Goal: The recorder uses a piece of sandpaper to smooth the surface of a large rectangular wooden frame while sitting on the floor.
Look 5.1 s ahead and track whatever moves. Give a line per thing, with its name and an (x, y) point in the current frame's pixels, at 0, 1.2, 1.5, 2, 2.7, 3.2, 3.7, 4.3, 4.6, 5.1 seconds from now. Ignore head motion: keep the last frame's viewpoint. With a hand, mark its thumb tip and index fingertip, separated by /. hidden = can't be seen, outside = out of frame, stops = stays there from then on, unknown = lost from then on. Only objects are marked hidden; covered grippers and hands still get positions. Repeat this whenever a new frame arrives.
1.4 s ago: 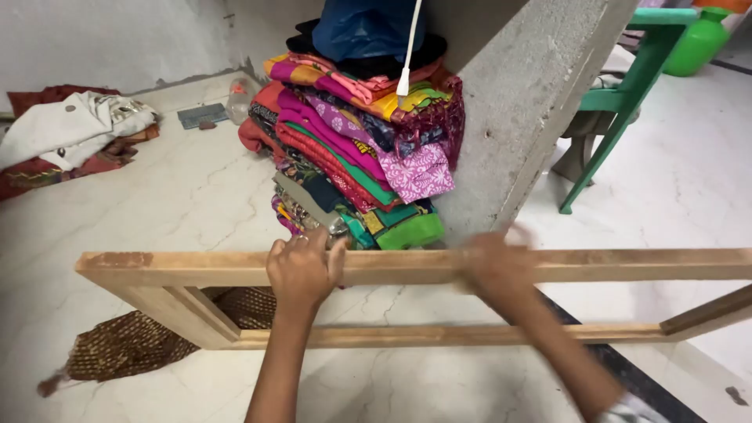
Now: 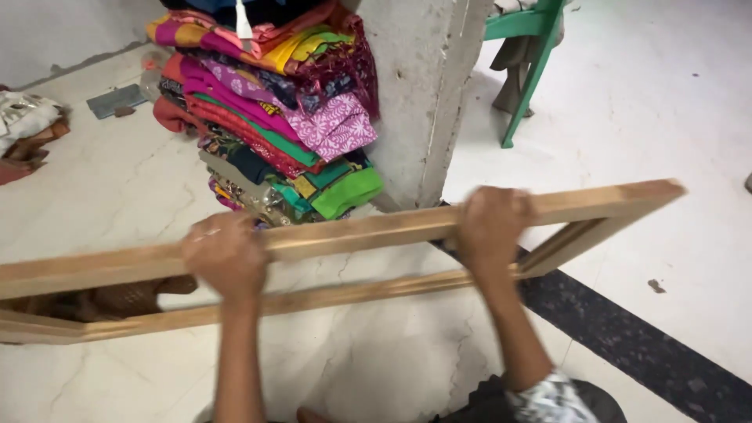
large rectangular wooden frame: (341, 237) (275, 222) (284, 220) (258, 232) (233, 235) (266, 233) (300, 219) (276, 222) (294, 219) (353, 218)
piece of brown sandpaper: (461, 229) (532, 185) (445, 197) (438, 204) (535, 209) (529, 209) (517, 206) (543, 210) (549, 208) (585, 222)
left hand: (256, 223)/(253, 220) (372, 177)/(364, 189) (369, 180)/(363, 190) (367, 182)/(363, 192) (375, 192)/(367, 195) (473, 195)/(459, 197) (506, 180)/(482, 199) (501, 181)/(477, 205) (500, 182)/(473, 205) (543, 180)/(505, 181)
right hand: (475, 198)/(473, 203) (553, 163)/(535, 179) (461, 180)/(452, 194) (441, 188)/(448, 193) (542, 191)/(544, 200) (542, 190)/(541, 198) (526, 193)/(520, 197) (571, 172)/(554, 191) (580, 162)/(564, 191) (637, 188)/(594, 199)

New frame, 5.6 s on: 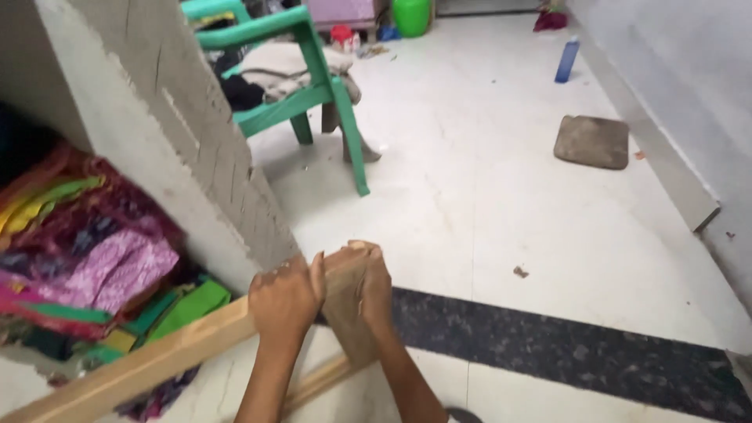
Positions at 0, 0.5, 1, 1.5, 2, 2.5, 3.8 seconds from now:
large rectangular wooden frame: (206, 337) (206, 340) (196, 343) (193, 348) (193, 344) (215, 339) (217, 331)
piece of brown sandpaper: (356, 288) (349, 293) (345, 293) (370, 313) (366, 309) (363, 305) (380, 331)
right hand: (380, 250)/(356, 243) (375, 262)/(354, 260) (375, 260)/(354, 258) (382, 292)/(367, 293) (389, 314)/(385, 304) (386, 278)/(380, 267) (392, 313)/(383, 316)

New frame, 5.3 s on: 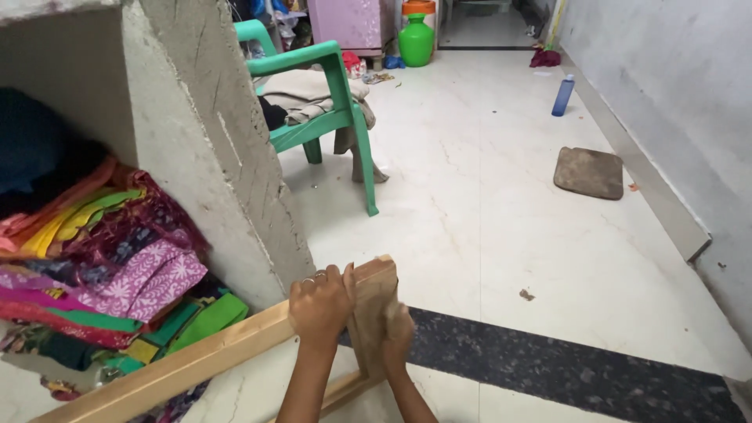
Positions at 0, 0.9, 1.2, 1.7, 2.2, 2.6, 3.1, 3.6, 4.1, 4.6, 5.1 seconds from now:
large rectangular wooden frame: (229, 349) (244, 335) (226, 338) (216, 343) (225, 343) (234, 337) (231, 340) (221, 343) (232, 337) stops
piece of brown sandpaper: (390, 320) (461, 336) (431, 340) (409, 343) (415, 313) (417, 323) (412, 306) (415, 292) (437, 314) (408, 344) (406, 351)
right hand: (405, 302)/(387, 304) (460, 340)/(489, 331) (445, 330)/(447, 319) (411, 343)/(410, 333) (414, 328)/(405, 328) (412, 334)/(404, 336) (415, 329)/(405, 342) (420, 312)/(406, 317) (441, 312)/(442, 309) (413, 338)/(403, 317) (410, 349)/(404, 332)

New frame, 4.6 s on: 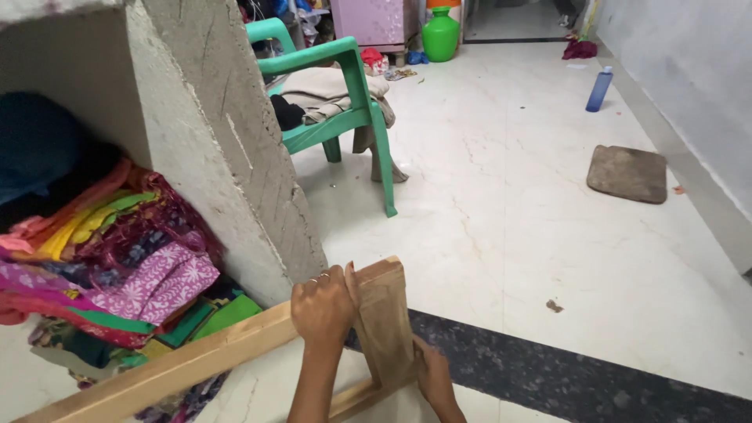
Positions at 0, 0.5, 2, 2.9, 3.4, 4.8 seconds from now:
large rectangular wooden frame: (223, 348) (228, 344) (223, 350) (218, 354) (216, 353) (206, 361)
piece of brown sandpaper: (417, 355) (416, 360) (422, 355) (418, 366) (420, 355) (411, 374)
right hand: (423, 348)/(413, 326) (420, 359)/(414, 341) (417, 355)/(405, 341) (412, 365)/(404, 349) (415, 357)/(406, 344) (405, 376)/(406, 371)

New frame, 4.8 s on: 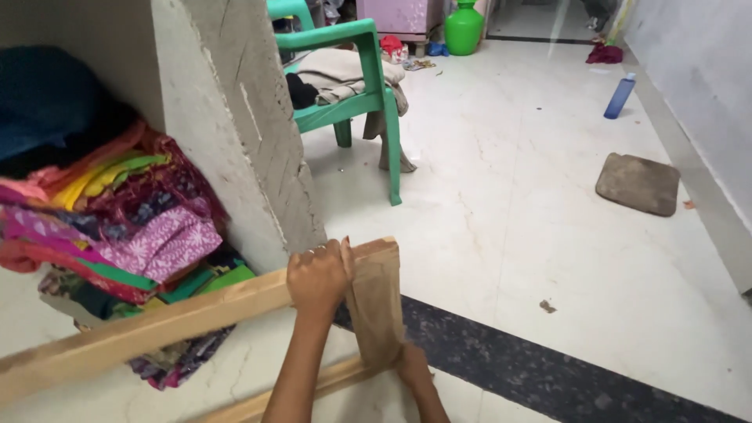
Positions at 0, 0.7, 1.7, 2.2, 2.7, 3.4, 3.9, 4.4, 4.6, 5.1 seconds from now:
large rectangular wooden frame: (211, 310) (209, 307) (209, 306) (217, 302) (215, 303) (206, 307) (186, 314) (175, 321) (184, 315) (188, 314)
right hand: (397, 357)/(398, 353) (400, 363)/(396, 363) (397, 360)/(390, 354) (397, 363)/(389, 355) (399, 363)/(394, 356) (403, 359)/(404, 330) (398, 358)/(406, 329) (394, 356)/(404, 320) (397, 365)/(405, 332) (397, 359)/(402, 329)

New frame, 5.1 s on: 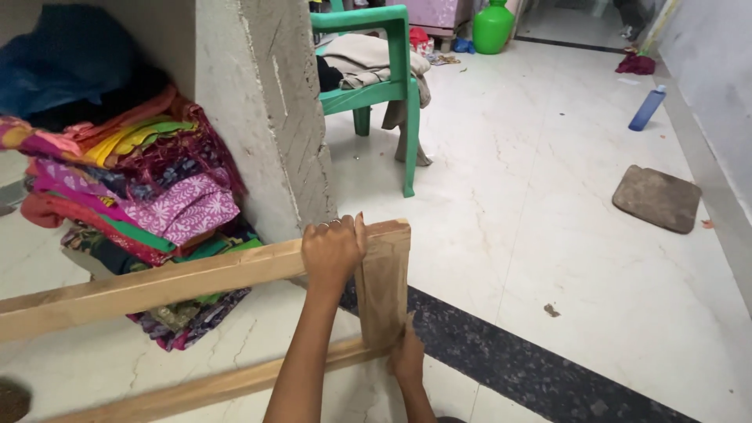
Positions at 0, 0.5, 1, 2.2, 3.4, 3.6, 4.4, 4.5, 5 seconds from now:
large rectangular wooden frame: (217, 273) (219, 269) (214, 270) (212, 274) (216, 270) (209, 274) (191, 277) (193, 274) (207, 268)
piece of brown sandpaper: (401, 341) (413, 339) (417, 340) (406, 330) (411, 326) (413, 317) (404, 274) (404, 292) (417, 261)
right hand: (404, 340)/(411, 311) (402, 341)/(415, 308) (412, 326)/(418, 309) (406, 339)/(410, 311) (397, 343)/(411, 309) (399, 333)/(412, 300) (368, 293)/(373, 264) (371, 310)/(377, 282) (378, 284)/(384, 256)

